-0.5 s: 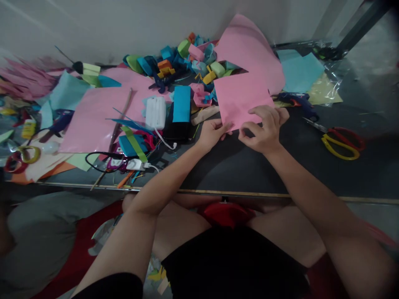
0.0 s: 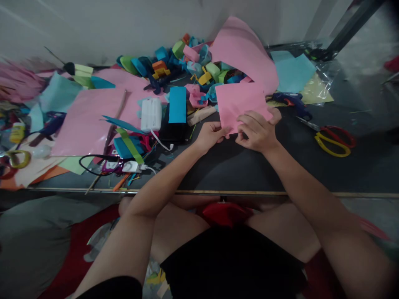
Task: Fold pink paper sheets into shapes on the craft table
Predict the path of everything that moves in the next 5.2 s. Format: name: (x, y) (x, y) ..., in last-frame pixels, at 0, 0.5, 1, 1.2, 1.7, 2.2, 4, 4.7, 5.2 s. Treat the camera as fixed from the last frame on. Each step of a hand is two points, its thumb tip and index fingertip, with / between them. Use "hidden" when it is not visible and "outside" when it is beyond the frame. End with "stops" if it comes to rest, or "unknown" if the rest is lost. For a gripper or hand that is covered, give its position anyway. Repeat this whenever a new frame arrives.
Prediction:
pink paper sheet: (241, 103) (235, 105) (229, 98) (220, 87) (230, 96) (229, 104) (235, 112) (231, 101) (236, 124)
left hand: (236, 126)/(230, 132) (229, 124)/(221, 130) (218, 115)/(212, 122) (215, 108)/(211, 117) (232, 123)/(227, 123) (234, 135)/(233, 121) (222, 124)/(224, 120) (203, 108)/(213, 111) (226, 130)/(216, 105)
right hand: (237, 132)/(237, 132) (245, 126)/(245, 129) unknown

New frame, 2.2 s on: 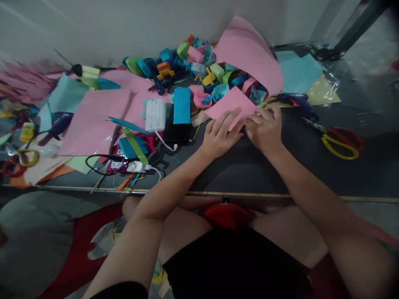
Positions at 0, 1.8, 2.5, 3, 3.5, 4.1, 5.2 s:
pink paper sheet: (233, 105) (240, 113) (236, 102) (241, 125) (242, 120) (241, 139) (244, 156)
left hand: (238, 136)/(237, 121) (227, 125)/(228, 121) (208, 109)/(218, 111) (230, 131)/(220, 105) unknown
right hand: (246, 121)/(241, 123) (265, 117)/(263, 118) (247, 123)/(257, 95) (248, 122)/(250, 118) (268, 107)/(274, 109) (254, 122)/(261, 118) (236, 129)/(237, 132)

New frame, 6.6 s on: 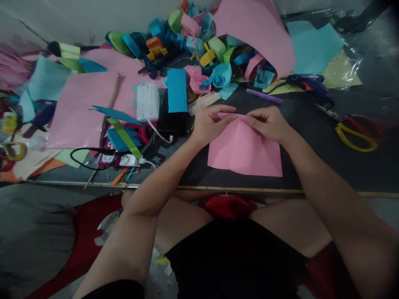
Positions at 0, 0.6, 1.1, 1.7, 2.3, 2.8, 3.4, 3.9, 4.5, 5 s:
pink paper sheet: (246, 149) (248, 145) (245, 133) (240, 153) (247, 155) (244, 153) (239, 147) (238, 138) (242, 109) (240, 86)
left hand: (238, 114)/(233, 112) (233, 110)/(228, 119) (214, 86)/(231, 102) (242, 129)/(229, 132) (235, 128)/(231, 130) (239, 128)/(234, 130) (233, 123)/(229, 125) (227, 116)/(225, 118) (229, 110)/(218, 82) (223, 115)/(232, 99)
right hand: (239, 121)/(251, 127) (242, 113)/(256, 124) (248, 104)/(264, 117) (238, 116)/(246, 122) (248, 123)/(252, 111) (245, 130)/(245, 115) (255, 123)/(262, 110) (271, 114)/(278, 101) (257, 96)/(259, 95) (237, 130)/(231, 117)

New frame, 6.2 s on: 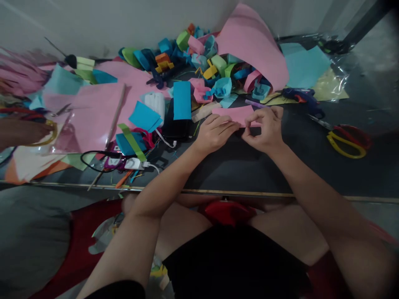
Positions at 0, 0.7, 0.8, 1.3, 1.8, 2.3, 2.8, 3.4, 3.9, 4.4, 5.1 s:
pink paper sheet: (237, 115) (238, 113) (238, 113) (236, 114) (235, 115) (235, 114) (234, 121) (238, 121) (243, 109) (253, 166) (248, 162)
left hand: (233, 129)/(239, 125) (225, 120)/(231, 118) (225, 120)/(231, 117) (225, 122)/(229, 119) (235, 133)/(240, 130) (229, 124)/(232, 122) (240, 146)/(243, 133) (236, 141)/(234, 130) (227, 113)/(230, 112) (245, 138)/(241, 133) (239, 130)/(237, 130)
right hand: (247, 128)/(245, 120) (259, 121)/(256, 104) (261, 119)/(258, 104) (264, 119)/(263, 113) (243, 131)/(239, 121) (256, 121)/(253, 106) (243, 146)/(236, 126) (241, 139)/(242, 108) (260, 109)/(254, 107) (238, 139)/(242, 141) (237, 133)/(239, 136)

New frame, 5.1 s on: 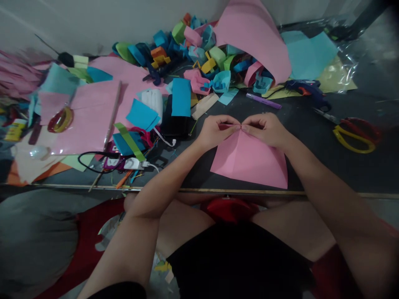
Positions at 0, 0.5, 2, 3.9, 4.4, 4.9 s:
pink paper sheet: (251, 159) (250, 158) (249, 146) (244, 125) stops
left hand: (241, 126)/(238, 126) (241, 124)/(239, 125) (230, 111)/(219, 123) unknown
right hand: (239, 129)/(240, 133) (239, 127)/(240, 130) (251, 126)/(255, 126) (262, 98)/(265, 112) stops

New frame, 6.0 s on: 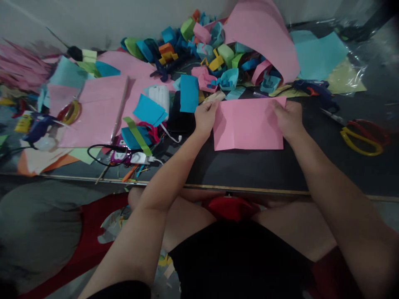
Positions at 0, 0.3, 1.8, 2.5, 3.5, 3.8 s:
pink paper sheet: (249, 125) (249, 124) (252, 122) (248, 116) (259, 112) (260, 112)
left hand: (218, 96)/(213, 113) (219, 96)/(219, 106) (219, 95)/(221, 104) (219, 98)/(213, 109) (213, 96)/(208, 109) (212, 93)/(210, 105)
right hand: (270, 99)/(274, 114) (269, 99)/(274, 113) (271, 97)/(274, 112) (271, 96)/(280, 114) (281, 92)/(286, 114) (279, 92)/(286, 113)

